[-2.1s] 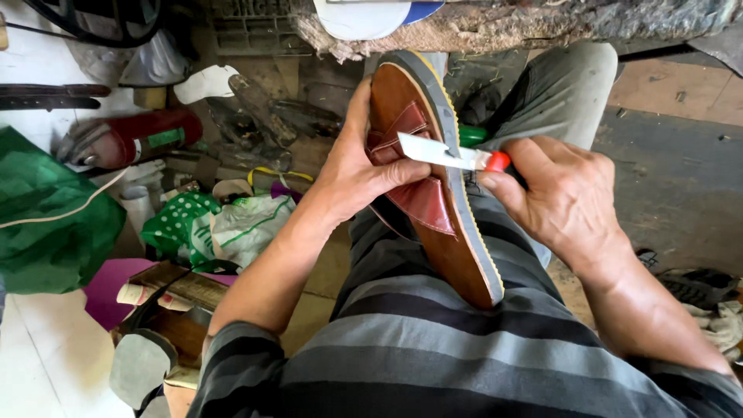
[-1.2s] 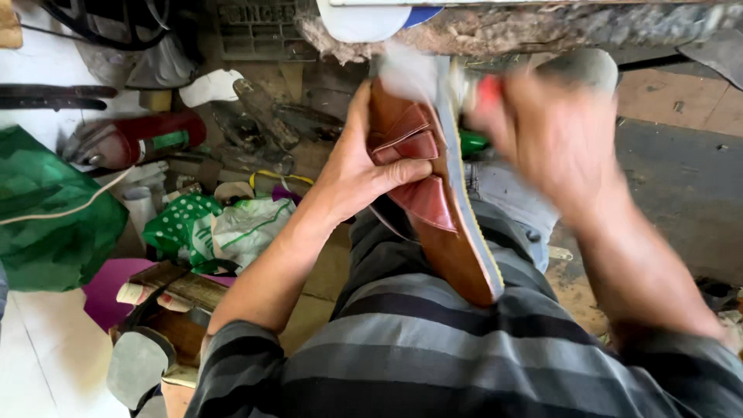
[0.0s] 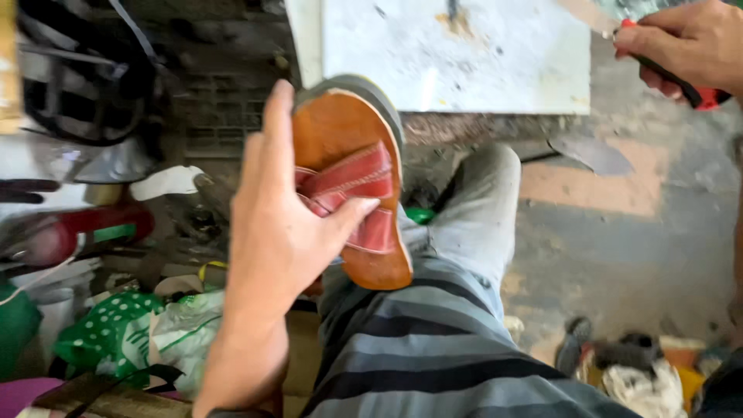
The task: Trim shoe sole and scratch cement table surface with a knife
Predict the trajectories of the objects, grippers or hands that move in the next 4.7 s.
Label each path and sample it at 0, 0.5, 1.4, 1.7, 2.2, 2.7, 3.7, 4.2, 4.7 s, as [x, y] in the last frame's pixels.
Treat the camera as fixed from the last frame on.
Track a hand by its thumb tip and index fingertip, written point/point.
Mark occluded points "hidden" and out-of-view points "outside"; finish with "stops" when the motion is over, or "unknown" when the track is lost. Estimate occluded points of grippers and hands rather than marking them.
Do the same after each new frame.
brown sandal with red leather straps: [352, 186] [313, 198] [347, 68] [341, 69] [340, 72] [362, 201] [386, 237] [387, 235] [391, 233]
red and black utility knife: [636, 38] [649, 50] [620, 15] [622, 25] [622, 32] [585, 95] [453, 239] [433, 226] [431, 208]
gray and yellow sole scrap: [444, 97] outside outside outside outside hidden hidden hidden hidden
left hand: [378, 201]/[286, 88] [315, 195]/[232, 103] [368, 72]/outside [361, 70]/outside [354, 70]/outside [356, 198]/[309, 98] [377, 225]/[343, 156] [378, 223]/[344, 154] [378, 222]/[349, 150]
right hand: [623, 29]/[628, 53] [638, 58]/[643, 50] [595, 24]/[588, 5] [601, 28]/[594, 11] [604, 32]/[600, 11] [612, 69]/[579, 70] [450, 250]/[457, 238] [427, 238]/[440, 225] [425, 219]/[447, 217]

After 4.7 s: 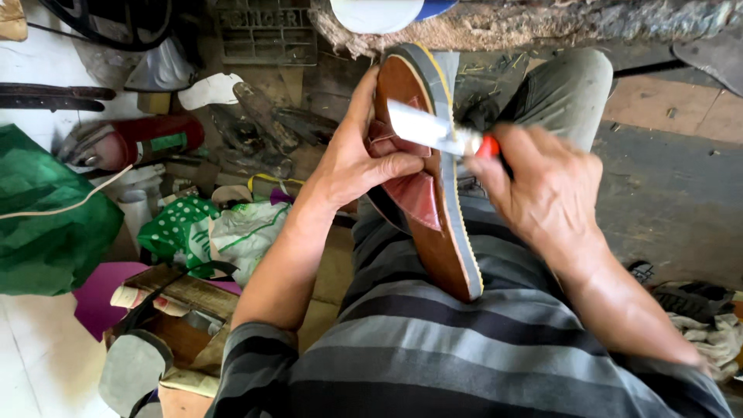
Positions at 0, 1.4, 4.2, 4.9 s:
brown sandal with red leather straps: [430, 174] [420, 172] [461, 185] [442, 186]
red and black utility knife: [484, 145] [496, 155] hidden hidden
left hand: [413, 162]/[385, 63] [415, 161]/[381, 62] [471, 191]/[466, 42] [456, 192]/outside

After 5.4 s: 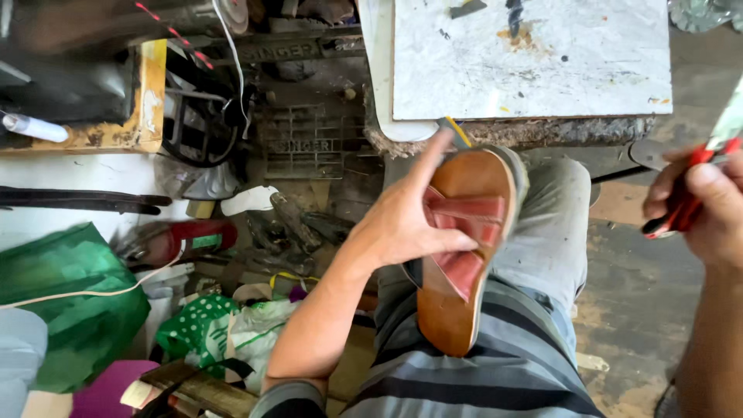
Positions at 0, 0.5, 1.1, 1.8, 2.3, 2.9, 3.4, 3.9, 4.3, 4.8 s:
brown sandal with red leather straps: [467, 247] [476, 244] [472, 240] [445, 245] [445, 241] [444, 239] stops
red and black utility knife: [704, 160] [657, 177] [622, 200] [589, 220] [521, 242] [505, 223] [500, 221] [503, 226] [502, 217] [494, 195]
left hand: [473, 249]/[451, 129] [484, 248]/[485, 141] [484, 242]/[444, 152] [451, 238]/[418, 171] [445, 233]/[419, 174] [444, 231]/[413, 173] stops
right hand: [697, 174]/[667, 158] [646, 191]/[625, 175] [620, 208]/[591, 197] [572, 236]/[590, 232] [521, 254]/[527, 243] [503, 230]/[518, 230] [497, 228]/[512, 228] [500, 231]/[510, 229] [499, 223]/[511, 224] [488, 205]/[509, 201]

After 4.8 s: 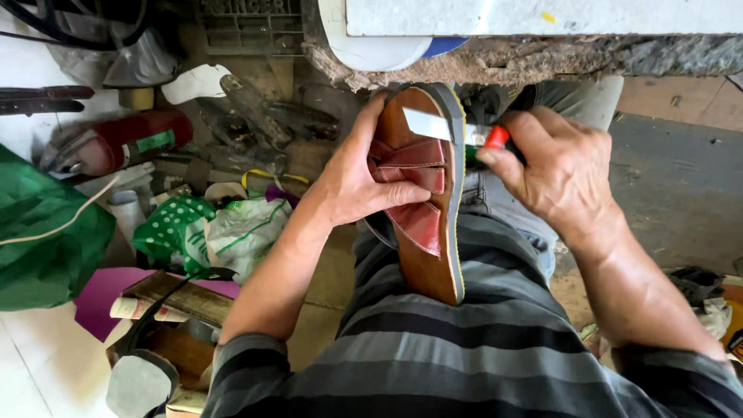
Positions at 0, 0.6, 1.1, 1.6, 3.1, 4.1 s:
brown sandal with red leather straps: [423, 193] [419, 203] [417, 200] [416, 196] [414, 203] [416, 216]
red and black utility knife: [495, 137] [542, 129] [534, 177] [523, 164] [478, 86] [554, 182]
left hand: [424, 195]/[384, 93] [424, 204]/[374, 102] [421, 203]/[383, 93] [420, 202]/[386, 94] [420, 203]/[373, 95] [421, 218]/[394, 96]
right hand: [484, 158]/[513, 142] [556, 138]/[547, 150] [532, 197]/[554, 195] [519, 182]/[548, 182] [481, 103]/[514, 122] [559, 190]/[540, 180]

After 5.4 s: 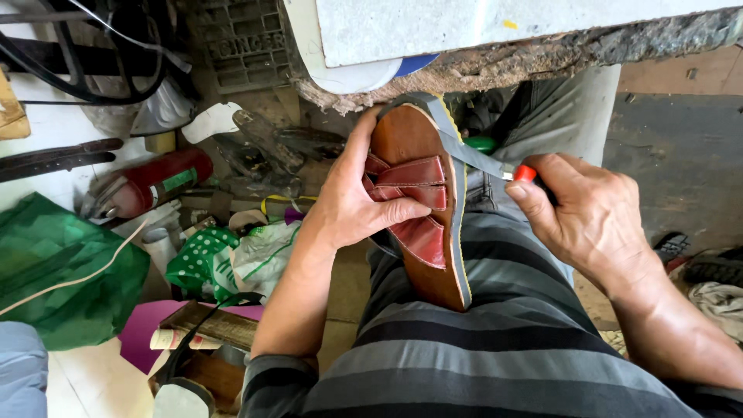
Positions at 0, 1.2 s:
red and black utility knife: [522, 174] [527, 156]
right hand: [518, 188]/[541, 187] [528, 167]/[525, 171]

